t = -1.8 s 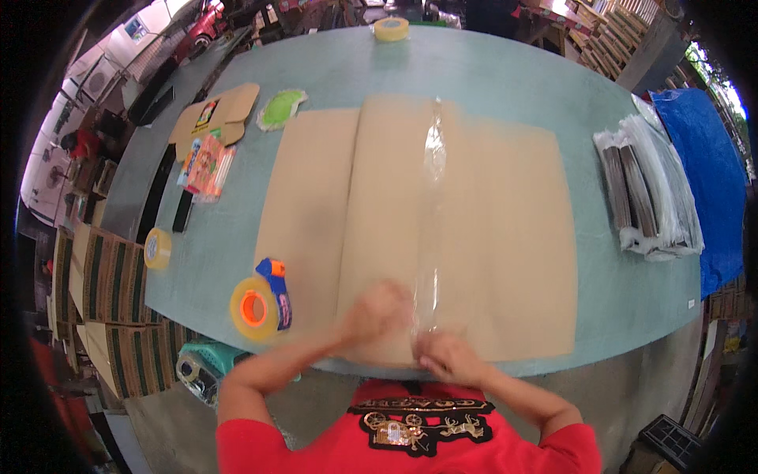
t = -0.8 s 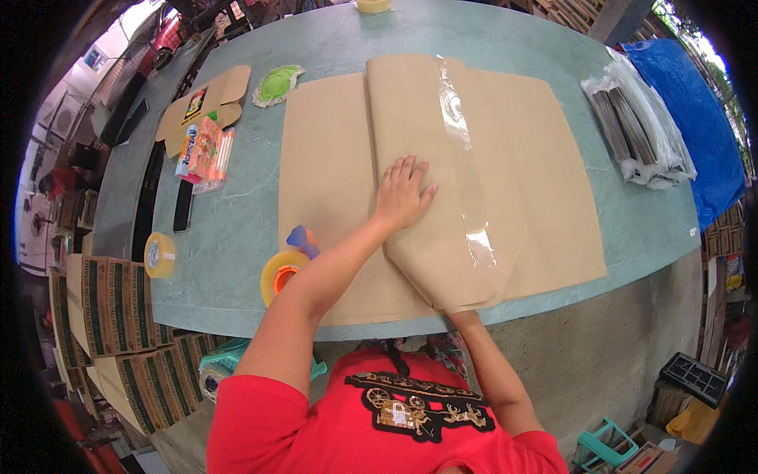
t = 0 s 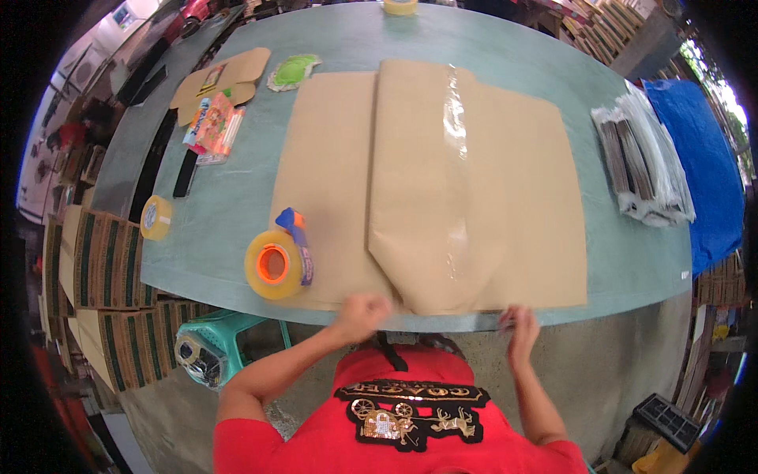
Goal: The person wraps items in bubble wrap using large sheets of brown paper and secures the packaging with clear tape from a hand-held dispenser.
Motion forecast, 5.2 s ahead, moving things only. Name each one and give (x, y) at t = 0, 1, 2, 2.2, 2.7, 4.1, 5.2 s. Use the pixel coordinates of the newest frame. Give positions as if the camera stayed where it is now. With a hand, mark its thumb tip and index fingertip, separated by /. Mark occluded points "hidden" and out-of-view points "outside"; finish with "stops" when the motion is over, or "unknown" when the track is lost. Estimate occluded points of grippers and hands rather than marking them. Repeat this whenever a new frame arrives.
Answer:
brown paper-wrapped parcel: (435, 184) (426, 178) (426, 168) (425, 160) (426, 153) (437, 162) (431, 159)
blue and orange tape dispenser: (281, 257) (281, 257) (281, 257) (281, 257) (281, 257) (433, 208) (397, 204)
left hand: (393, 315)/(388, 310) (430, 232)/(435, 201) (409, 279)/(412, 272) (402, 261)/(405, 257) (425, 219)/(400, 215) (418, 227)/(432, 203) (412, 222)/(412, 205)
right hand: (507, 308)/(495, 309) (438, 235)/(441, 199) (433, 263)/(412, 223) (480, 267)/(474, 231) (447, 241)/(453, 222) (484, 204)/(477, 207) (409, 249)/(442, 204)

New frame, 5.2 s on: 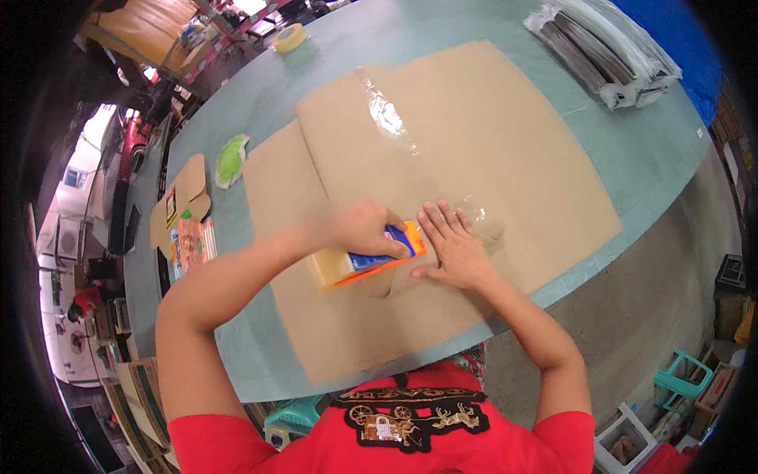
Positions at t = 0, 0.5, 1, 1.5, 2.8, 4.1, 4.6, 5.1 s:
brown paper-wrapped parcel: (388, 178) (377, 176) (386, 168) (468, 150) (406, 192) (416, 192) (400, 185) (399, 189)
blue and orange tape dispenser: (367, 255) (300, 261) (263, 305) (263, 311) stops
left hand: (395, 257)/(392, 235) (330, 283)/(328, 274) (291, 307)/(277, 280) (400, 135)/(384, 134) (446, 254)/(435, 244) (438, 266)/(428, 258) (465, 263)/(450, 246) (450, 293)/(443, 277)
right hand: (413, 277)/(422, 216) (431, 238)/(455, 190) (363, 279)/(334, 248) (549, 175)/(559, 164) (464, 267)/(461, 246) (483, 323)/(471, 313) (417, 176)/(416, 146) (470, 263)/(467, 239)

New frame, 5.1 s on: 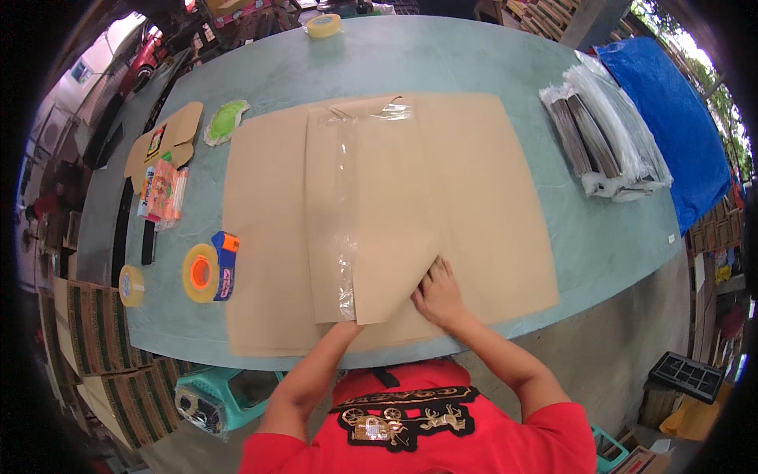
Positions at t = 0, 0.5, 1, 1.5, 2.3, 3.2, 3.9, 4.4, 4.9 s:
brown paper-wrapped parcel: (373, 201) (376, 203) (376, 202) (375, 198) (380, 193) (367, 186) (368, 184) (368, 192) (359, 195)
left hand: (384, 309)/(383, 293) (358, 212)/(351, 190) (357, 297)/(348, 280) (348, 251)/(359, 258) (324, 322)/(329, 312) (348, 272)/(370, 263) (372, 285)/(373, 280) (355, 283)/(360, 275) (370, 268)/(343, 256)
right hand: (412, 290)/(416, 267) (345, 304)/(354, 284) (383, 281)/(388, 268) (446, 233)/(438, 239) (465, 180)/(466, 180) (411, 265)/(385, 227) (416, 263)/(395, 228) (426, 274)/(409, 246) (378, 274)/(389, 263)

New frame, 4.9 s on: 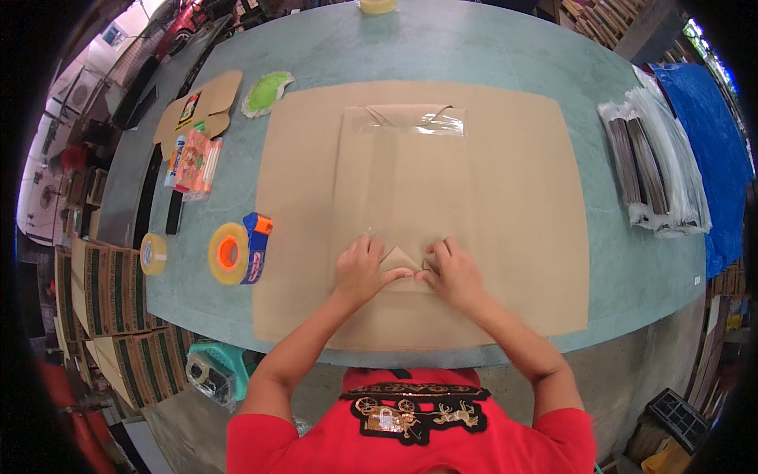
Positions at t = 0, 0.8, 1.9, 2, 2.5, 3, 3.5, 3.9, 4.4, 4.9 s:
brown paper-wrapped parcel: (403, 192) (413, 201) (401, 198) (401, 198) (402, 205) (396, 210) (412, 212) (415, 230) (531, 320) (628, 337)
blue and orange tape dispenser: (240, 250) (329, 239) (357, 258) (356, 257) (344, 258) (327, 216) (258, 242) stops
left hand: (405, 269)/(378, 254) (320, 246)/(334, 221) (388, 273)/(390, 244) (387, 271)/(390, 244) (371, 278)/(377, 245) (320, 261)/(326, 245) (339, 247)/(333, 215) (326, 185)/(343, 193) (450, 309)/(460, 265) (603, 345)/(619, 335)
right hand: (413, 278)/(425, 267) (429, 240)/(408, 237) (462, 250)/(457, 249) (451, 255)/(468, 251) (389, 302)/(415, 249) (398, 286)/(432, 244) (476, 242)/(473, 247) (459, 282)/(454, 292) (551, 340)/(538, 330) (585, 365)/(576, 361)

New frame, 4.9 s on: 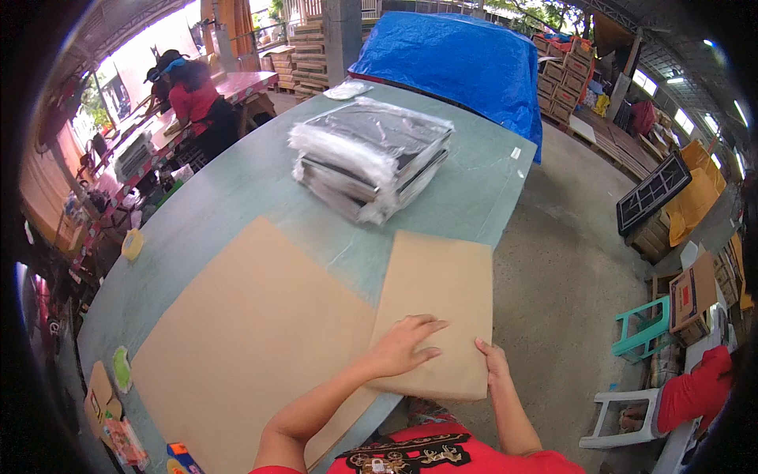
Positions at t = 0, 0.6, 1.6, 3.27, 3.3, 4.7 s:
brown paper-wrapped parcel: (435, 314) (476, 214) stops
bundle of dark panels in clear plastic: (373, 140) (373, 140) (377, 142) (371, 209) (361, 217) (291, 348)
left hand: (425, 342)/(431, 318) (363, 312)/(359, 303) (377, 154)/(388, 175) (344, 264)/(334, 243) (333, 285)/(321, 258) (221, 425)/(193, 404)
right hand: (475, 341)/(472, 342) (452, 192)/(455, 206) (426, 145)/(423, 157) (430, 164)/(409, 179) (420, 163)/(398, 178) (354, 340)/(359, 290)

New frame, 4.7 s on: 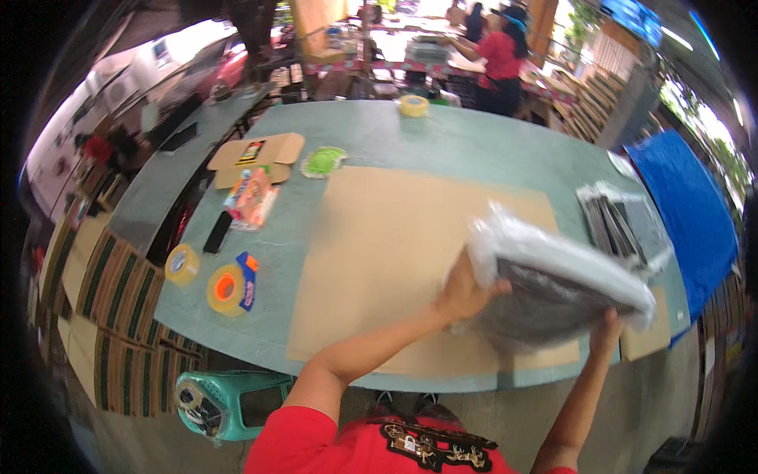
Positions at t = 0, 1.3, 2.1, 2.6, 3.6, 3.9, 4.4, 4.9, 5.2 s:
bundle of dark panels in clear plastic: (554, 284) (443, 262) (435, 264) (429, 264) (397, 279) (405, 278) (462, 280) (420, 272) (417, 269)
large brown paper sheet: (420, 261) (420, 261) (477, 294) (473, 287) (445, 286) (453, 290) (529, 291) (462, 294) (458, 295)
left hand: (503, 281)/(490, 247) (384, 269)/(376, 259) (385, 261)/(372, 281) (380, 263)/(367, 283) (399, 262)/(391, 251) (401, 257)/(393, 252) (414, 249)/(401, 259) (423, 257)/(404, 253) (431, 261)/(405, 254)
right hand: (610, 310)/(614, 290) (462, 309)/(478, 286) (578, 342)/(581, 343) (585, 349)/(586, 350) (401, 290)/(406, 293) (418, 287)/(420, 294) (569, 256)/(572, 267) (426, 302)/(434, 304) (473, 252)/(475, 252)

